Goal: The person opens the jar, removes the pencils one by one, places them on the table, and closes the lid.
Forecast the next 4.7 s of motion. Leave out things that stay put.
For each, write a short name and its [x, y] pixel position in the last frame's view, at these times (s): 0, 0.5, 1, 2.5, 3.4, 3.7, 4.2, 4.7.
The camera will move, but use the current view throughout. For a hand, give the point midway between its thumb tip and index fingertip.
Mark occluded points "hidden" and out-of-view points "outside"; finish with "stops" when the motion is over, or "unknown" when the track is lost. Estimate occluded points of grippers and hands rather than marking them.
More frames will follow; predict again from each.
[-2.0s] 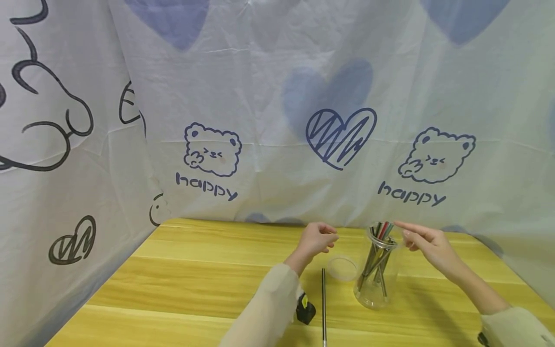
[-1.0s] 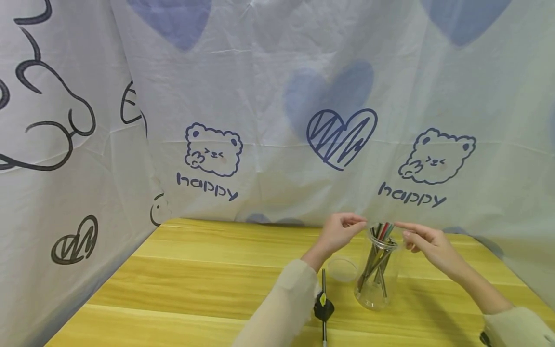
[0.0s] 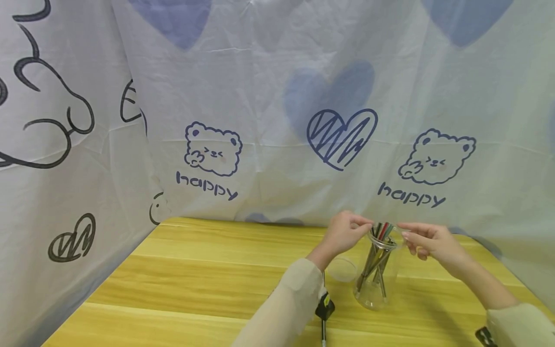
yellow pencil: hidden hidden hidden hidden hidden hidden [375, 257] [374, 245]
left hand: [366, 224] [372, 228] [376, 234] [377, 244] [373, 244] [374, 239] [370, 222] [370, 211]

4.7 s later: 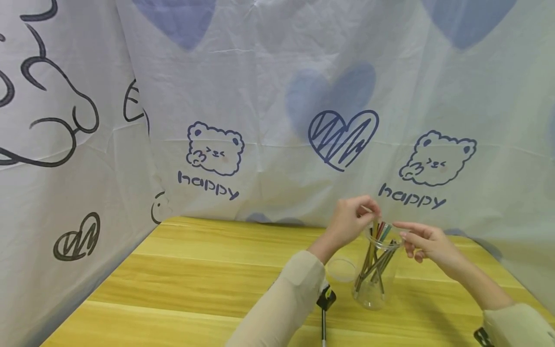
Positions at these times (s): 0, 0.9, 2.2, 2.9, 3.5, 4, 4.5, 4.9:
yellow pencil: [376, 245] [368, 213] [346, 210] [336, 240] [328, 258] [317, 275] [317, 288] [317, 289]
left hand: [372, 212] [354, 176] [320, 172] [319, 199] [312, 217] [307, 233] [309, 246] [312, 245]

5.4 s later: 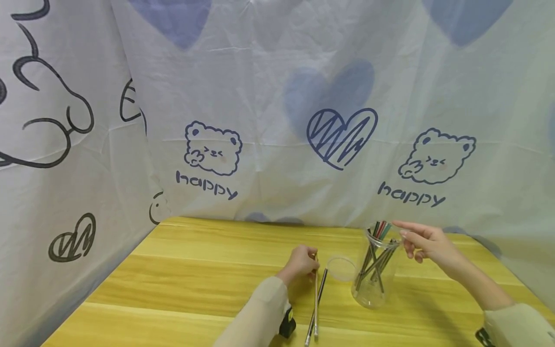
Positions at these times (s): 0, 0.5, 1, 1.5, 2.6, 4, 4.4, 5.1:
yellow pencil: [317, 297] [312, 301] [311, 303] [314, 305] [316, 307] [315, 314] stops
left hand: [313, 253] [313, 258] [313, 261] [315, 265] [316, 269] [347, 229] [361, 224] [366, 230]

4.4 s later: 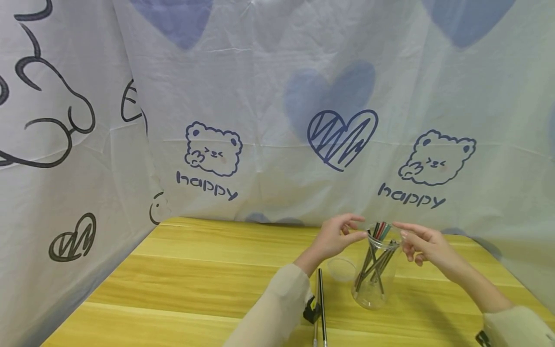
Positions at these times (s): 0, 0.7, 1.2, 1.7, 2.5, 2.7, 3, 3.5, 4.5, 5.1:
dark blue striped pencil: hidden hidden hidden hidden hidden [383, 260] [381, 249] [375, 242] [369, 217] [363, 207]
left hand: [361, 225] [366, 231] [369, 233] [378, 235] [379, 234] [378, 228] [376, 217] [370, 207] [359, 191] [345, 178]

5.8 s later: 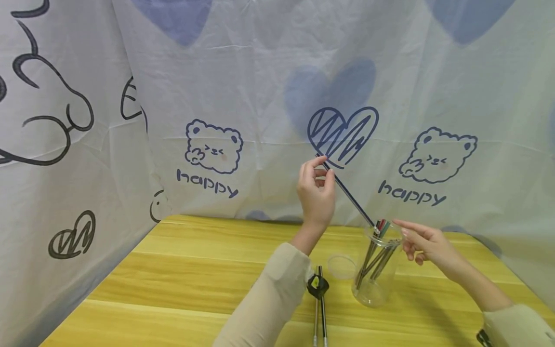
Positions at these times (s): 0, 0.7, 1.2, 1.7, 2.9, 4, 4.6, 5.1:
dark blue striped pencil: [349, 193] [335, 207] [330, 227] [326, 249] [312, 290] [312, 300] [311, 305] [311, 305]
left hand: [325, 165] [315, 174] [314, 191] [315, 209] [311, 245] [310, 259] [310, 265] [310, 268]

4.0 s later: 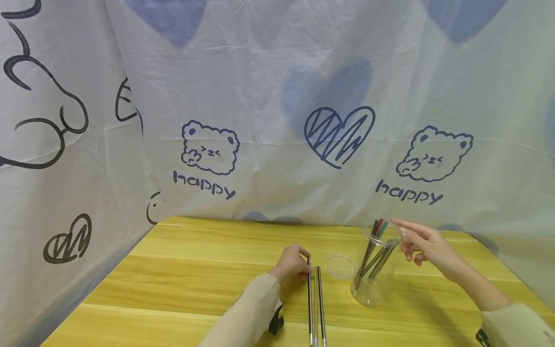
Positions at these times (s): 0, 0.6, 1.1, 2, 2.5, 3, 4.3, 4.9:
dark blue striped pencil: [310, 301] [310, 305] [310, 306] [313, 341] stops
left hand: [308, 259] [308, 266] [308, 268] [317, 248] [331, 238] [342, 228] [394, 235] [395, 243]

